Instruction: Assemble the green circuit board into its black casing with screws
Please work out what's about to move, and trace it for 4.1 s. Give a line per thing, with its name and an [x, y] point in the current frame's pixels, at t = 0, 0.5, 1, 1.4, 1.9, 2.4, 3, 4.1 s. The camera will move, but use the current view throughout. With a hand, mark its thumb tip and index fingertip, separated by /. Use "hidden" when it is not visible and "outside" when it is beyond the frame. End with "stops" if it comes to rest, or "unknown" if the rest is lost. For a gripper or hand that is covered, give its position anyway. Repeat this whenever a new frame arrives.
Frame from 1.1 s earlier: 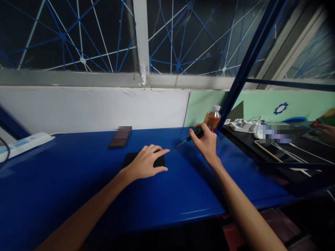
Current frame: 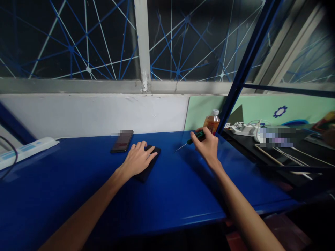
green and black screwdriver: [192, 140] [193, 140] [193, 139] [192, 140] [185, 143] stops
left hand: [156, 153]/[156, 148] [153, 153]/[153, 148] [158, 155]/[159, 152] [165, 161]/[163, 153] [167, 162]/[164, 160] [164, 157]/[166, 157] stops
right hand: [193, 133]/[196, 134] [194, 132]/[197, 132] [195, 131]/[198, 133] [195, 131]/[196, 133] [186, 135]/[188, 137] [187, 134]/[189, 136] stops

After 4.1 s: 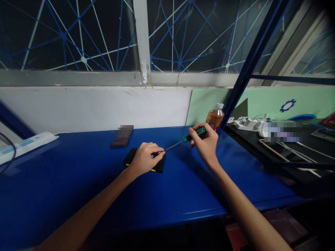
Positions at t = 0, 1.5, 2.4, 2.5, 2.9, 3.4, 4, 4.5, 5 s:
black rectangular casing: [146, 160] [145, 160] [146, 159] [146, 159] [151, 154] stops
left hand: [164, 152]/[165, 155] [165, 153]/[165, 154] [166, 178]/[169, 154] [166, 179]/[170, 152] [166, 164]/[167, 140] [167, 163]/[168, 138] stops
right hand: [190, 129]/[193, 130] [189, 130]/[192, 131] [193, 127]/[196, 128] [193, 127]/[197, 128] [194, 127]/[196, 128] [193, 127]/[196, 128] [192, 128]/[196, 122] stops

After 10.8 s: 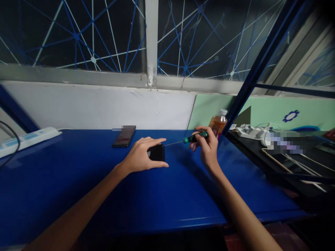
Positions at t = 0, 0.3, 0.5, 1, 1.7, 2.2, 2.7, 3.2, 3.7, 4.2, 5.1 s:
black rectangular casing: [150, 154] [151, 154] [150, 154] [151, 154] [150, 155] [142, 160] stops
green and black screwdriver: [189, 139] [190, 139] [189, 139] [190, 139] [189, 139] [187, 141] [183, 146] [183, 146] [188, 144] stops
left hand: [167, 166]/[167, 140] [167, 165]/[168, 140] [168, 166]/[169, 140] [168, 166]/[169, 140] [168, 166]/[170, 141] [165, 171]/[168, 146] [165, 169]/[166, 151] [167, 170]/[169, 155] [168, 167]/[169, 154] [167, 161]/[167, 162] [168, 160]/[164, 162]
right hand: [196, 133]/[197, 129] [196, 131]/[196, 132] [195, 132]/[196, 131] [197, 132]/[197, 133] [194, 134]/[196, 133] [189, 136]/[192, 134] [185, 140]/[187, 139] [185, 140]/[187, 139] [190, 136]/[192, 136] stops

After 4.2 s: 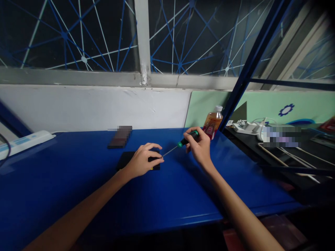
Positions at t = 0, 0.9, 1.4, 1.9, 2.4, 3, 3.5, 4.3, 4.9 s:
black rectangular casing: [139, 160] [139, 160] [139, 160] [139, 160] [138, 160] [139, 160] [143, 151] stops
left hand: [163, 160]/[163, 161] [164, 159]/[160, 162] [163, 160]/[159, 162] [165, 160]/[162, 162] [167, 172]/[168, 153] [162, 170]/[164, 148] [158, 157]/[159, 142] [158, 156]/[159, 142] [157, 153]/[158, 140]
right hand: [185, 133]/[187, 134] [185, 135]/[187, 135] [183, 140]/[186, 138] [186, 136]/[188, 136] [188, 134]/[190, 135] [189, 133]/[192, 134] [188, 131]/[190, 132] [187, 134]/[189, 128] [189, 132]/[191, 127]

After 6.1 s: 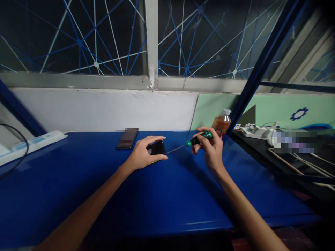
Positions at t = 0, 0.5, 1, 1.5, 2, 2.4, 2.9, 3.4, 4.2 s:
black rectangular casing: [152, 151] [153, 154] [147, 162] stops
green and black screwdriver: [192, 142] [192, 144] [192, 162] stops
left hand: [167, 156]/[167, 139] [169, 161]/[169, 143] [171, 172]/[171, 155] [172, 174]/[175, 156] [173, 174]/[174, 157] [173, 174]/[174, 158] [173, 174]/[174, 158] [173, 173]/[174, 158] [173, 171]/[174, 159]
right hand: [199, 134]/[199, 131] [196, 133]/[198, 137] [194, 156]/[198, 158] [193, 166]/[196, 160] [192, 160]/[197, 164] [192, 159]/[198, 167] [192, 159]/[197, 165] [194, 160]/[203, 169] [194, 167]/[197, 161]

